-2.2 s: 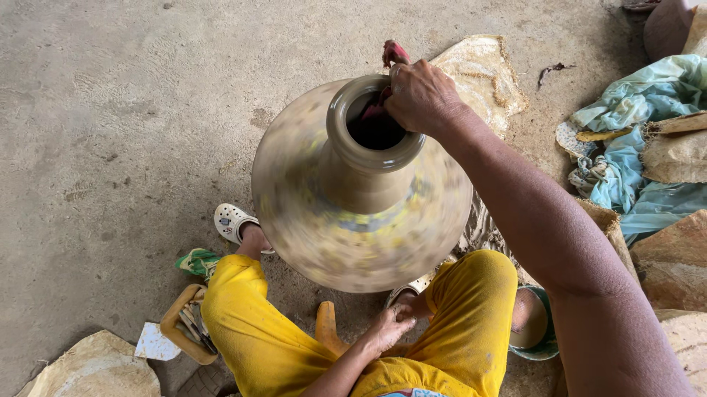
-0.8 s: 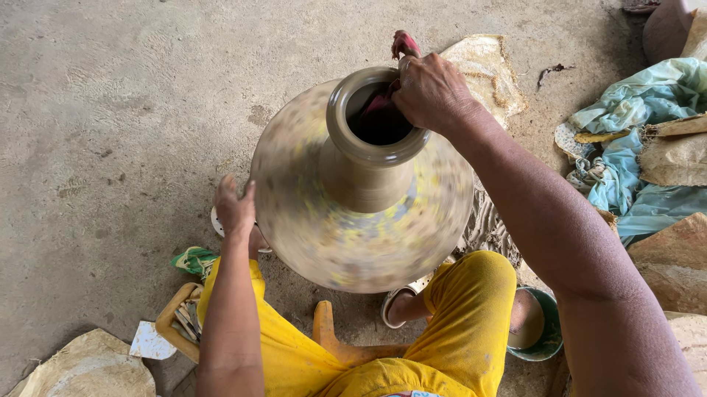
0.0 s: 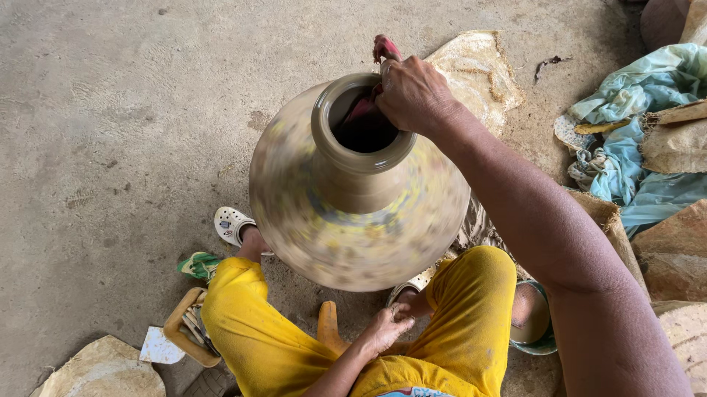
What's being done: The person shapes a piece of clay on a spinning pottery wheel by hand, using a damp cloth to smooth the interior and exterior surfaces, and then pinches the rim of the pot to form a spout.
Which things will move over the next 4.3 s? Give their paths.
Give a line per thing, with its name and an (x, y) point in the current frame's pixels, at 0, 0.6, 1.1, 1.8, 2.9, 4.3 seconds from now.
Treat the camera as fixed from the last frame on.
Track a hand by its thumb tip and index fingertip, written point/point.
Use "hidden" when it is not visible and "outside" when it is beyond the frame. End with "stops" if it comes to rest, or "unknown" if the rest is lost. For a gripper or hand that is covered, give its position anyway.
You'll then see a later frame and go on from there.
left hand: (414, 322)/(410, 309) (415, 326)/(408, 310) (412, 321)/(407, 307) (268, 220)/(257, 218) (269, 214)/(244, 216) (355, 291)/(364, 295)
right hand: (384, 93)/(400, 86) (387, 89)/(403, 80) (385, 92)/(405, 81) (390, 85)/(408, 77) (394, 84)/(411, 76) (392, 81)/(411, 69)

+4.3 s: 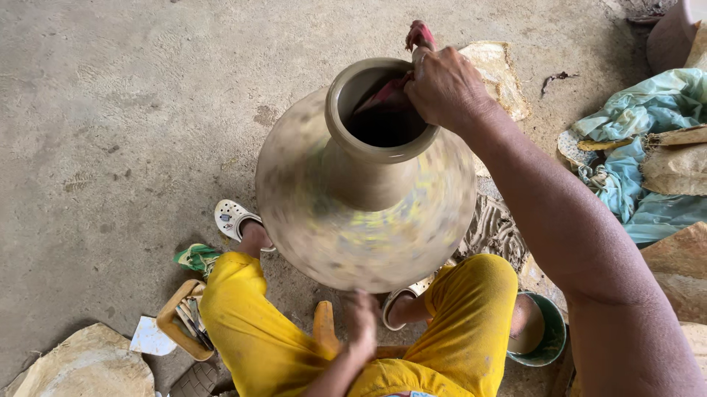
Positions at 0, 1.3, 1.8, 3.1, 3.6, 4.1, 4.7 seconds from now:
left hand: (358, 291)/(367, 296) (426, 323)/(426, 313) (418, 322)/(416, 312) (413, 319)/(412, 312) stops
right hand: (411, 83)/(431, 72) (414, 81)/(430, 74) (403, 93)/(428, 70) (412, 85)/(417, 80) (413, 82)/(416, 78) (405, 73)/(416, 74) (421, 72)/(429, 75)

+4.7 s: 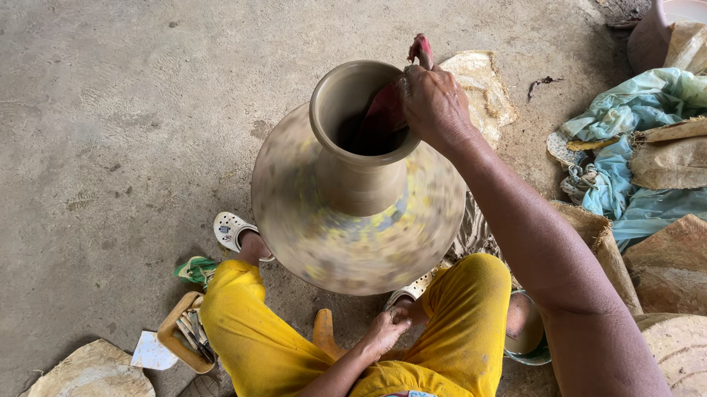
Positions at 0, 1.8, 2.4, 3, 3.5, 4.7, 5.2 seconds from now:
damp red cloth: (392, 97) hidden (522, 289) (509, 290) stops
flat orange-brown pottery scraper: (514, 319) (514, 319) (512, 312) (511, 307) (559, 305) (562, 307) (423, 157)
left hand: (409, 324)/(407, 315) (385, 312)/(385, 303) (382, 313)/(380, 303) (373, 320)/(370, 312) (372, 320)/(369, 311) (307, 245)/(276, 234) (409, 316)/(406, 296)

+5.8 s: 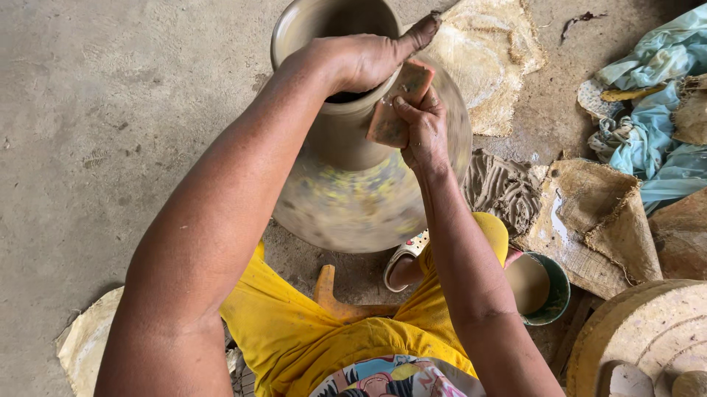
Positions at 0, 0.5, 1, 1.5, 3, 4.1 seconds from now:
left hand: (433, 26)/(384, 56) (432, 35)/(395, 68) (434, 40)/(393, 75) (432, 37)/(390, 77) (441, 51)/(391, 87) (449, 62)/(386, 93)

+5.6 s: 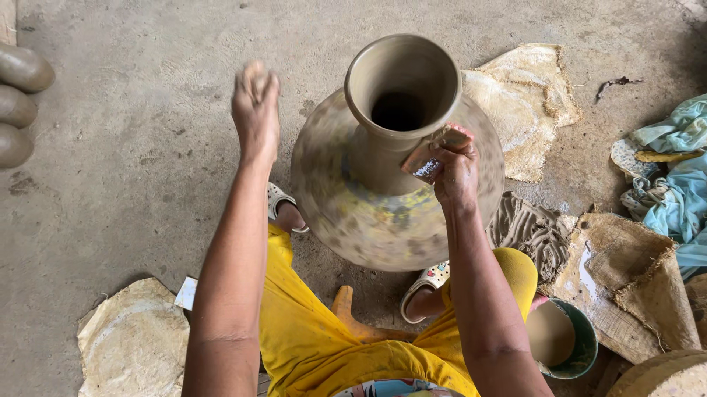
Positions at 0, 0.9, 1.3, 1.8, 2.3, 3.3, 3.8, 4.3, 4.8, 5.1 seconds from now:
round paint-flecked pottery wheel: (398, 172) (389, 174) (380, 166) stops
flat orange-brown pottery scraper: (434, 153) (424, 149) (408, 148) (406, 149) (397, 145) (396, 141) (401, 136) (398, 134) (402, 133) (405, 132)
left hand: (272, 78)/(257, 63) (297, 202)/(288, 212) (424, 303)/(423, 296) (418, 302)/(406, 303) stops
right hand: (434, 145)/(444, 129) (431, 141)/(439, 130) (425, 138)/(436, 119) (428, 139)/(432, 127) (426, 136)/(430, 126) (426, 130)/(429, 120) (431, 126)/(436, 114) (429, 121)/(437, 103) stops

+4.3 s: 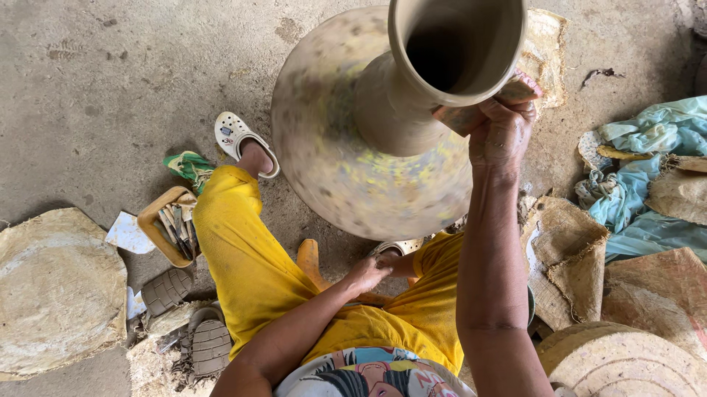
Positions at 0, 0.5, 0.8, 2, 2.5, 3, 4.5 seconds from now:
flat orange-brown pottery scraper: (484, 106) (487, 106) (490, 105) (498, 119) (531, 313) hidden (512, 316)
left hand: (391, 270)/(377, 269) (393, 269)/(377, 268) (393, 269)/(378, 269) (393, 272)/(377, 269) (382, 261)/(384, 251) (317, 184)/(310, 178) (301, 137)/(270, 121)
right hand: (485, 90)/(502, 71) (484, 91)/(499, 71) (487, 91)/(502, 72) (497, 118)/(519, 100) (552, 305)/(561, 310) (502, 103)/(497, 88) (460, 117)/(469, 101)

